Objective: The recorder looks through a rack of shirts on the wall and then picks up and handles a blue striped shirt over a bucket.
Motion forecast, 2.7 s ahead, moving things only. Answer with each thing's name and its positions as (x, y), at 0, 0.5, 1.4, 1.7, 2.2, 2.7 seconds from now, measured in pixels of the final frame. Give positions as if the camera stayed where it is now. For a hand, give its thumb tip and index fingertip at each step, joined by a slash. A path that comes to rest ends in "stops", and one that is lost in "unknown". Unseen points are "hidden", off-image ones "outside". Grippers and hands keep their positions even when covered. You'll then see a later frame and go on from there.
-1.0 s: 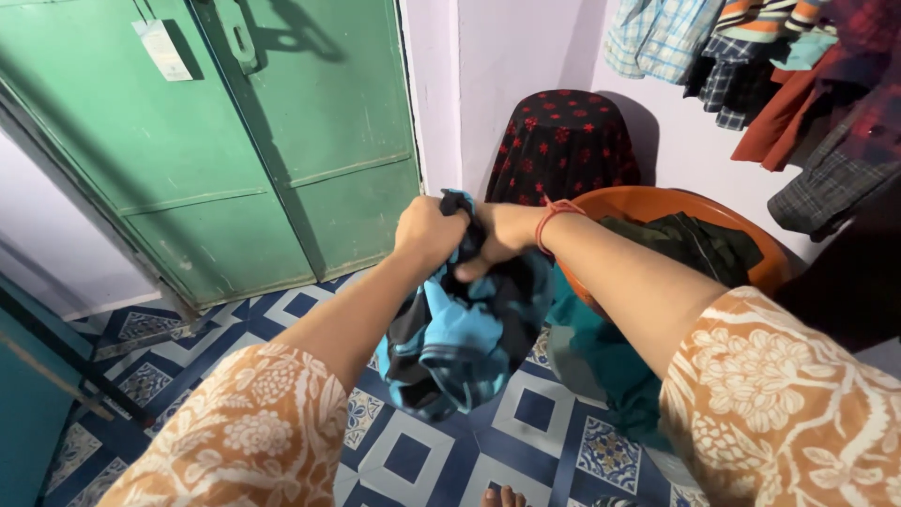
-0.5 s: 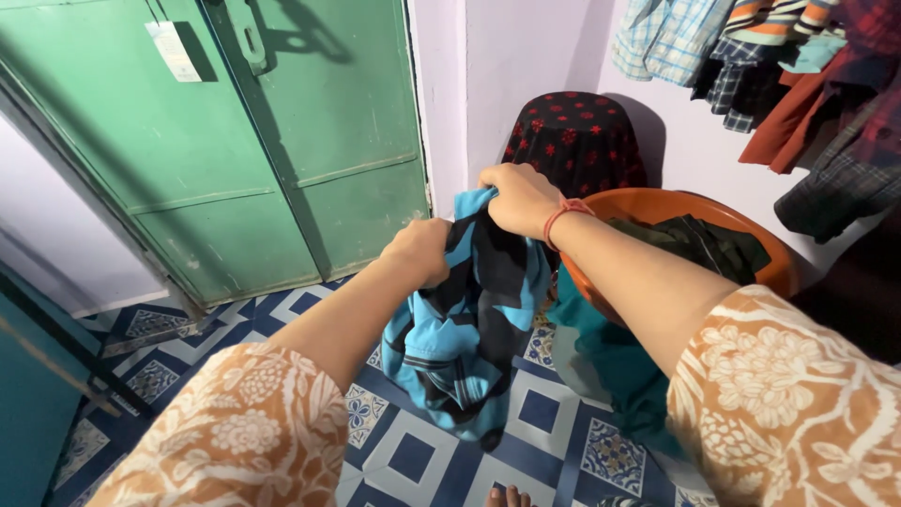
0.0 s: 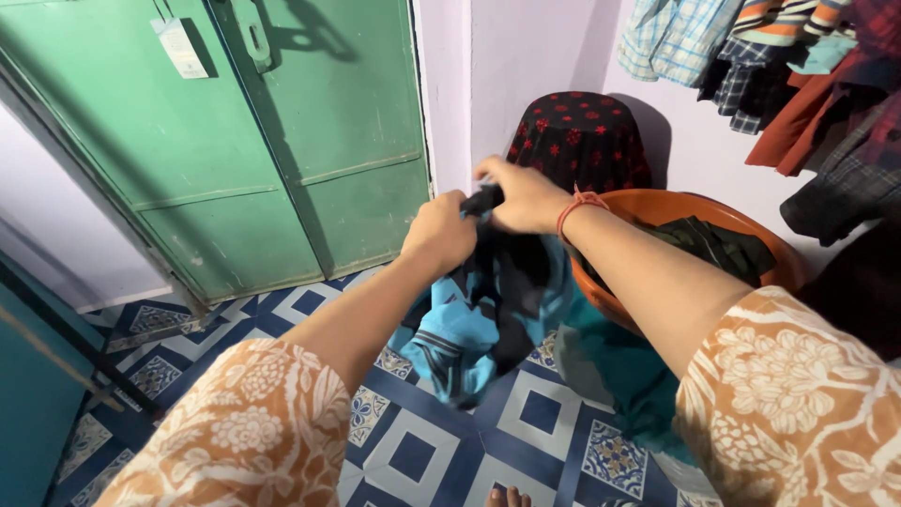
blue and black striped shirt: (479, 303) (477, 321) (475, 329) (489, 298) (487, 288) (493, 307)
left hand: (474, 220)/(465, 207) (450, 241)/(458, 210) (453, 250)/(436, 226) (421, 223)/(415, 220) (439, 235)/(435, 223) (425, 214)/(431, 199)
right hand: (488, 217)/(479, 177) (490, 202)/(475, 199) (507, 211)/(483, 210) (487, 204)/(484, 201) (518, 202)/(499, 201) (491, 218)/(491, 218)

